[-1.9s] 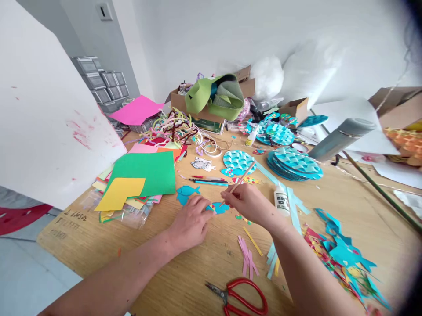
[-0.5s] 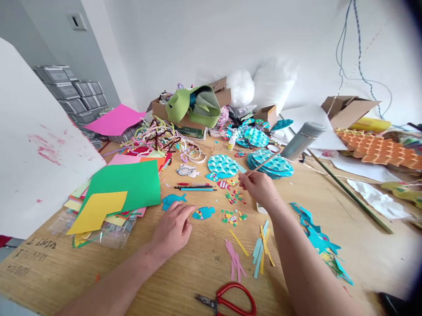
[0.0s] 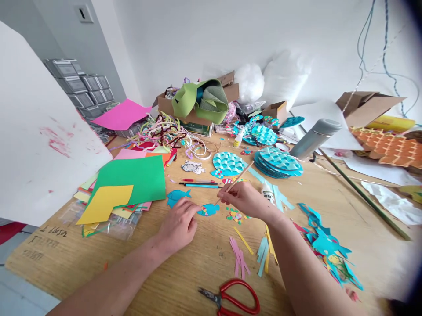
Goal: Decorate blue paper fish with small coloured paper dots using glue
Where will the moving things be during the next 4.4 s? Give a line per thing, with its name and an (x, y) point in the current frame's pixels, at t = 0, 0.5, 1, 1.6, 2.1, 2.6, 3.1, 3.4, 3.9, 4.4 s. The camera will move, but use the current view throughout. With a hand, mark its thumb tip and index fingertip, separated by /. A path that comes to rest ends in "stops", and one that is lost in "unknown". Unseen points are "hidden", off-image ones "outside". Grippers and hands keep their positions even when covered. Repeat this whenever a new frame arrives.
blue paper fish with coloured dots: (208, 210) (211, 206) (221, 203) (230, 205) (235, 207) (226, 193) (206, 190) (200, 187) stops
long wooden stick: (236, 181) (234, 183) (250, 172) (264, 155) (287, 147) (279, 148) (252, 167) (249, 173) (235, 190) (240, 188)
left hand: (190, 218)/(205, 210) (193, 223)/(208, 218) (191, 221)/(207, 213) (211, 218)/(214, 213) (227, 210)/(222, 209) (216, 194)/(217, 196) (203, 193)/(202, 193) (195, 192)/(196, 193) stops
right hand: (219, 193)/(223, 204) (216, 193)/(220, 205) (231, 178)/(231, 189) (255, 164)/(249, 174) (276, 159)/(264, 169) (270, 161)/(259, 172) (240, 167)/(226, 181) (226, 174)/(219, 186) (208, 189)/(206, 193) (209, 188)/(207, 195)

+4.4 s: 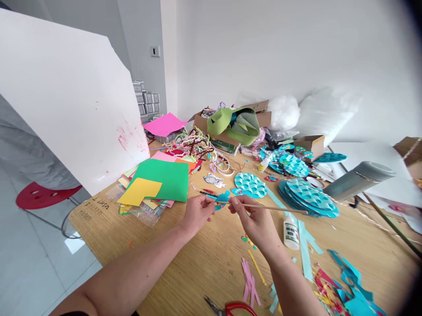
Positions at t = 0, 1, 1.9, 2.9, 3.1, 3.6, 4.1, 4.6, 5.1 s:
blue paper fish with coloured dots: (222, 199) (223, 201) (221, 203) (224, 206) (224, 207) (224, 209) (224, 209) (232, 205) (269, 195)
long wooden stick: (264, 207) (263, 206) (281, 194) (261, 216) (260, 217) (261, 218) (260, 218) (269, 214) (321, 218)
left hand: (216, 204)/(216, 205) (218, 206)/(216, 207) (218, 202)/(216, 203) (221, 208)/(222, 212) (222, 210)/(223, 213) (222, 212)/(222, 215) (220, 211)/(221, 216) (219, 212)/(223, 217) (239, 232)/(242, 237)
right hand: (233, 200)/(229, 207) (235, 199)/(233, 209) (259, 188)/(246, 196) (228, 201)/(225, 213) (227, 202)/(224, 215) (225, 204)/(224, 218) (225, 204)/(224, 217) (235, 200)/(233, 212) (272, 190)/(266, 204)

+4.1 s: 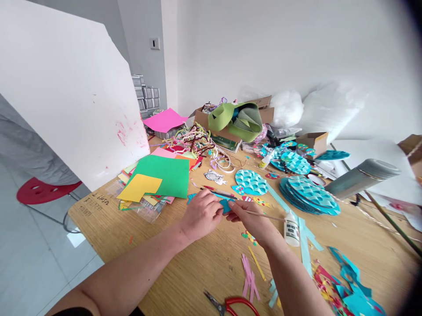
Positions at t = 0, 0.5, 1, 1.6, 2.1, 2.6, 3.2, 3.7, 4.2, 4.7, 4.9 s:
blue paper fish with coloured dots: (225, 205) (233, 202) (270, 192) (274, 191) (240, 200) (225, 200) (221, 202) (220, 202) (220, 204) stops
long wooden stick: (262, 215) (271, 211) (325, 215) (338, 218) (287, 214) (294, 222) (289, 208) (256, 218) (258, 218) (257, 220) (259, 222)
white glue bottle: (291, 228) (291, 228) (291, 228) (291, 228) (292, 232) (292, 236) (271, 198) (240, 205) stops
left hand: (221, 208)/(222, 213) (220, 209)/(224, 214) (240, 228)/(242, 233) (233, 218)/(237, 219) (234, 200)/(230, 197) (219, 200)/(216, 199) (220, 200)/(214, 200) (220, 199)/(213, 200) (221, 200)/(214, 201) stops
right hand: (226, 201)/(225, 214) (236, 196)/(234, 209) (275, 187)/(267, 201) (283, 189)/(271, 200) (252, 194)/(242, 207) (286, 224)/(289, 224) (262, 199)/(271, 194) (236, 206)/(238, 201) stops

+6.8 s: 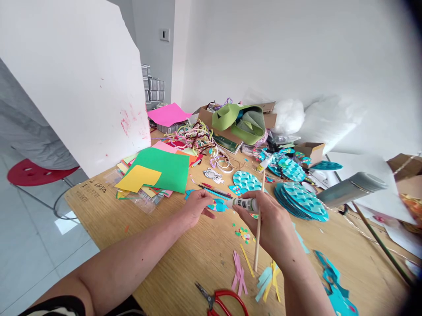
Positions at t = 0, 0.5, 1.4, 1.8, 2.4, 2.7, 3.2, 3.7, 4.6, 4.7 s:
blue paper fish with coloured dots: (218, 205) (217, 205) (218, 210) (220, 210) (218, 208) (218, 208) (219, 210) (222, 218) (218, 218) (218, 218)
long wooden stick: (259, 221) (260, 223) (258, 224) (262, 223) (263, 224) (263, 226) (337, 223) (313, 239) (358, 216) (369, 211)
white glue bottle: (245, 204) (244, 207) (242, 206) (245, 204) (246, 207) (246, 209) (302, 209) (290, 233) (283, 238) (283, 238)
left hand: (219, 201)/(211, 201) (216, 200)/(210, 200) (219, 203)/(212, 204) (220, 204)/(212, 204) (218, 203)/(212, 203) (219, 203)/(211, 202) (219, 205)/(212, 204) (220, 215)/(217, 215) (220, 217)/(224, 218) (241, 255)/(241, 259)
right hand: (237, 205)/(242, 200) (236, 209)/(240, 202) (235, 208)/(239, 201) (238, 207)/(242, 201) (239, 210)/(243, 204) (238, 211)/(241, 204) (292, 208)/(305, 207) (289, 233)/(301, 234) unknown

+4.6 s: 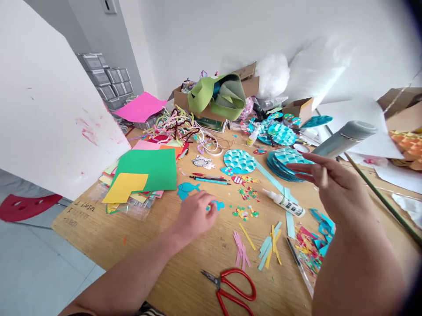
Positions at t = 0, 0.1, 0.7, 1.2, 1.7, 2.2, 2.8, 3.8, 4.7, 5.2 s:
long wooden stick: (346, 174) (357, 167) (297, 179) (290, 185) (288, 192) (304, 201) (310, 205) (307, 199) (299, 197) (294, 201)
left hand: (213, 206)/(218, 205) (237, 238)/(238, 242) (240, 243)/(235, 246) (243, 247)/(233, 250) (205, 209)/(205, 206) (209, 204)/(211, 203) (212, 213)/(212, 212) (220, 229)/(213, 227) (220, 229)/(213, 229) (218, 223)/(212, 224)

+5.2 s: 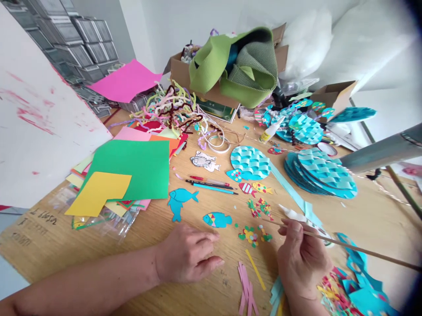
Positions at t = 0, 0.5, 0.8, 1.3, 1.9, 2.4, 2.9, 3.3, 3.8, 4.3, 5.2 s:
long wooden stick: (338, 243) (355, 224) (353, 226) (330, 251) (316, 237) (310, 235) (305, 239) (310, 241) (315, 224) (320, 229) (275, 232)
left hand: (220, 260)/(210, 257) (223, 266)/(213, 263) (222, 267)/(213, 264) (220, 264)/(213, 264) (220, 262)/(215, 262) (220, 261)/(214, 262) (219, 253)/(211, 256) (215, 241)/(206, 246) (216, 241)/(207, 245) (216, 241)/(207, 245) (217, 243)/(208, 242)
right hand: (293, 222)/(281, 221) (306, 208)/(285, 208) (311, 211)/(289, 212) (286, 211)/(277, 204) (282, 212)/(273, 203) (277, 211)/(268, 204) (257, 222)/(245, 220) (260, 224)/(245, 222) (273, 214)/(261, 217) (273, 215)/(260, 215) (237, 221)/(227, 221)

